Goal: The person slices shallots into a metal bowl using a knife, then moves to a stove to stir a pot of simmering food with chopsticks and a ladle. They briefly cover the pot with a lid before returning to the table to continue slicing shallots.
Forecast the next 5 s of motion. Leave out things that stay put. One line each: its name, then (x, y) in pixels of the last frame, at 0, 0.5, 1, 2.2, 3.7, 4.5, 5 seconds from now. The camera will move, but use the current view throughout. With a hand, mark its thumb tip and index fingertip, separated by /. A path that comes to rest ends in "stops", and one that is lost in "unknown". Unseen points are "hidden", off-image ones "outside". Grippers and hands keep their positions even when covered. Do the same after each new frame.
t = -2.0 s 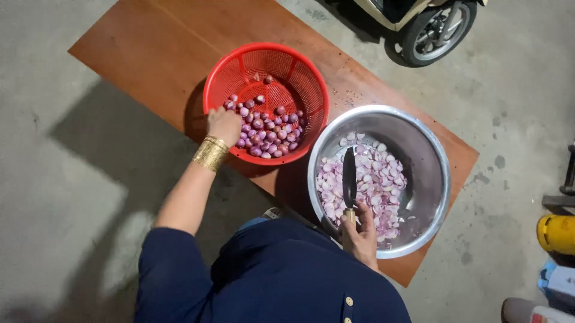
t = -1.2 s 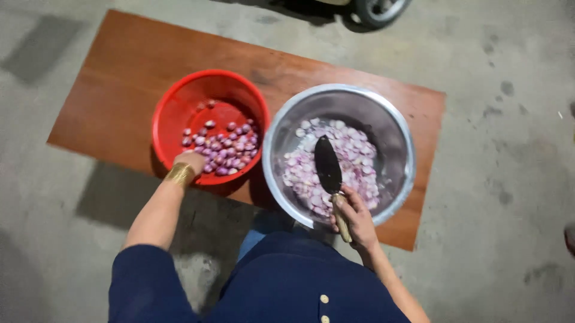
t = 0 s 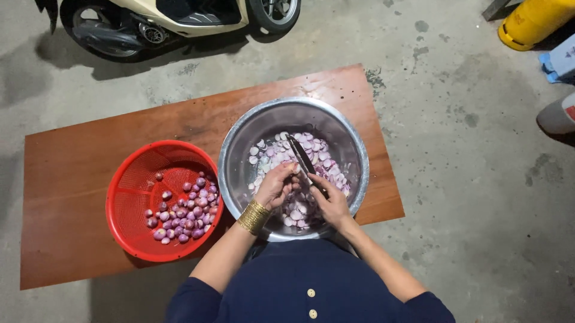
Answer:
dark-bladed slicing knife with wooden handle: (306, 165) (300, 165) (300, 170) (301, 180) (307, 174) (307, 182) (306, 182)
peeled purple shallot: (296, 168) (286, 164) (283, 166) (276, 163) (294, 168) (282, 163) (283, 167)
left hand: (295, 168)/(293, 168) (283, 163)/(283, 164) (282, 165)/(281, 167) (277, 163)/(278, 160) (295, 168)/(294, 167) (288, 162)/(284, 155) (294, 163)/(289, 160)
right hand: (314, 188)/(310, 174) (305, 193)/(301, 179) (305, 195)/(300, 181) (306, 207)/(301, 192) (315, 195)/(310, 181) (315, 209)/(311, 194) (314, 208)/(309, 192)

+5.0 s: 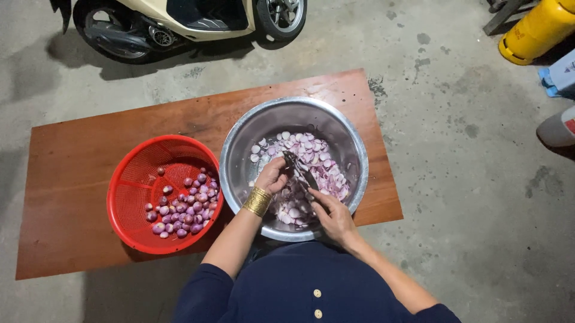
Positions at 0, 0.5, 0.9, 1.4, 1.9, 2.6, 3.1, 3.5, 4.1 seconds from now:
dark-bladed slicing knife with wooden handle: (306, 179) (313, 178) (310, 176) (308, 179) (293, 177) (302, 186) (296, 186) (295, 183) (298, 187)
left hand: (295, 162)/(290, 159) (306, 176)/(303, 171) (203, 167)/(204, 162) (192, 174)/(191, 173) (266, 166)/(268, 165) (277, 169)/(277, 170) (275, 167)/(274, 165) stops
right hand: (313, 205)/(309, 189) (320, 196)/(314, 180) (321, 194)/(319, 178) (317, 199)/(315, 185) (301, 206)/(297, 189) (306, 214)/(302, 198) stops

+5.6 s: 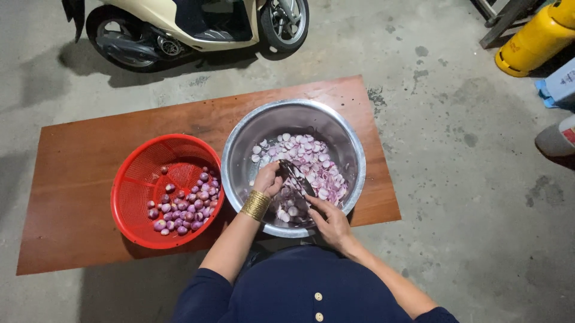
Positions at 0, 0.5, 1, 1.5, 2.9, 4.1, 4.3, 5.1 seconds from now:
dark-bladed slicing knife with wooden handle: (303, 187) (303, 182) (303, 180) (303, 186) (303, 177) (306, 178) (302, 178) (294, 174)
peeled purple shallot: (279, 169) (281, 168) (288, 170) (285, 164) (291, 174) hidden hidden hidden
left hand: (283, 168)/(282, 166) (282, 168)/(283, 162) (291, 168)/(290, 167) (288, 161)/(291, 157) (292, 174)/(286, 168) (203, 173)/(202, 173) (207, 172)/(205, 174) (277, 162)/(278, 158)
right hand: (310, 212)/(306, 197) (311, 208)/(307, 193) (311, 203)/(307, 187) (312, 209)/(309, 194) (309, 199)/(305, 183) (315, 197)/(311, 184) (311, 199)/(309, 185) (302, 201)/(299, 184)

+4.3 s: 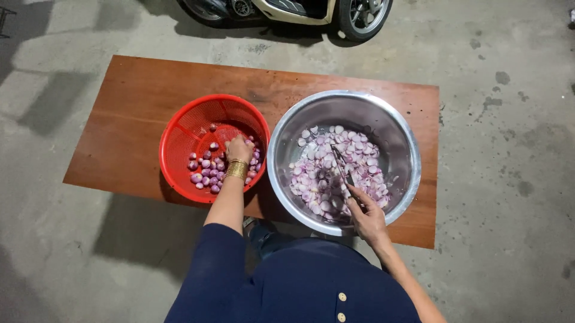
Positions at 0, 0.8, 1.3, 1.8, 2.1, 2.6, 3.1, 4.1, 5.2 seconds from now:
peeled purple shallot: hidden (319, 154) (325, 159) (331, 164) (320, 155) (320, 157) stops
left hand: (249, 141)/(246, 142) (324, 152)/(326, 149) (326, 157)/(327, 154) (328, 160)/(330, 160) (321, 158)/(327, 156) (317, 153)/(320, 153) (314, 155)/(317, 154) (320, 158)/(323, 158) (319, 160)/(322, 154)
right hand: (349, 200)/(351, 185) (341, 200)/(344, 182) (342, 194)/(342, 177) (347, 193)/(347, 176) (341, 204)/(340, 186) (341, 204)/(341, 186) (340, 202)/(339, 185) (340, 202)/(340, 185) (342, 207)/(341, 190)

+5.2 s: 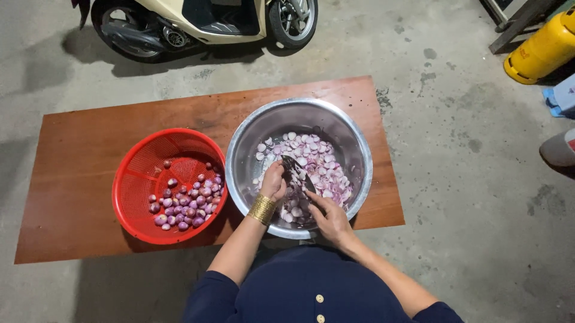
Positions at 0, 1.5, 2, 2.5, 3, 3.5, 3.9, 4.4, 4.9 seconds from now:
dark-bladed slicing knife with wooden handle: (303, 183) (328, 193) (323, 190) (317, 187) (311, 184) (317, 192) (314, 192) (323, 186) (321, 190)
peeled purple shallot: (281, 167) hidden hidden hidden (301, 173) (295, 176) (291, 177) hidden hidden
left hand: (283, 167)/(285, 161) (322, 193)/(325, 182) (404, 180)/(408, 168) (378, 159)/(378, 153) (298, 170)/(298, 167) (302, 179)/(301, 169) (299, 180)/(293, 172) (296, 186)/(289, 173) (204, 192)/(204, 190)
right hand: (311, 207)/(307, 191) (333, 206)/(334, 193) unknown

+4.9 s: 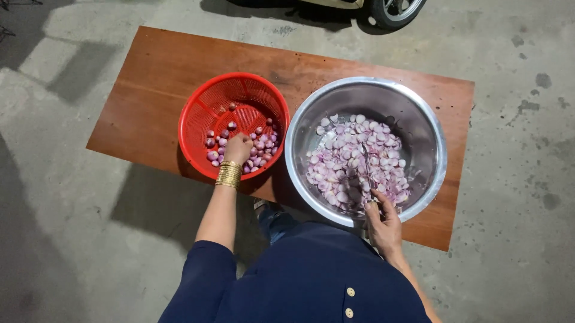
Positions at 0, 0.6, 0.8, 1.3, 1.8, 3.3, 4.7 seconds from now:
dark-bladed slicing knife with wooden handle: (368, 179) (359, 176) (361, 173) (365, 171) (358, 173) (363, 160) (352, 167)
peeled purple shallot: hidden (265, 136) (293, 137) (344, 157) (338, 155) (347, 156) (333, 145)
left hand: (252, 142)/(253, 141) (269, 143)/(266, 131) (295, 138)/(294, 130) (344, 156)/(346, 152) (343, 152)/(346, 149) (345, 152)/(346, 150) (335, 146)/(335, 138)
right hand: (366, 206)/(372, 192) (360, 202)/(364, 187) (359, 200)/(364, 184) (361, 202)/(365, 185) (358, 202)/(357, 188) (360, 185)/(359, 171) (355, 192)/(355, 177)

